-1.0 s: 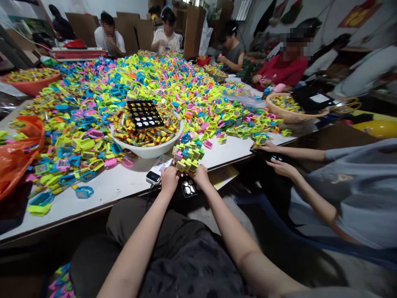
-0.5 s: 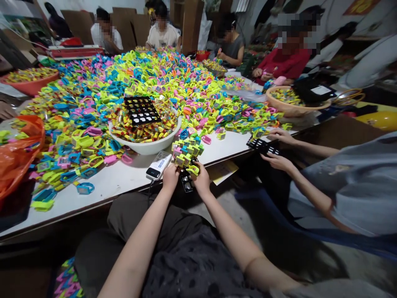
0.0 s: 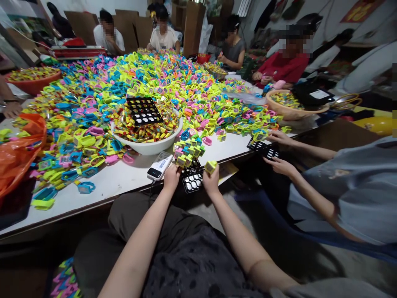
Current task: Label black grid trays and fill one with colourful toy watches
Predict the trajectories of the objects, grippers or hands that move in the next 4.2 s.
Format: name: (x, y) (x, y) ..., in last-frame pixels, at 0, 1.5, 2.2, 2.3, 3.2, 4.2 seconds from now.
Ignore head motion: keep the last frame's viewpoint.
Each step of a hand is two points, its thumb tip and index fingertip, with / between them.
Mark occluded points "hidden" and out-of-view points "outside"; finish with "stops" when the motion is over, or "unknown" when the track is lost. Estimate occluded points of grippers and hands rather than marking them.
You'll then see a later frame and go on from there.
yellow-green toy watch: (211, 166) (189, 164) hidden hidden hidden hidden
right hand: (206, 169)/(209, 162) (185, 168)/(182, 168) (185, 170)/(185, 170) (185, 170)/(185, 170) (202, 159)/(204, 158) (188, 169)/(187, 167)

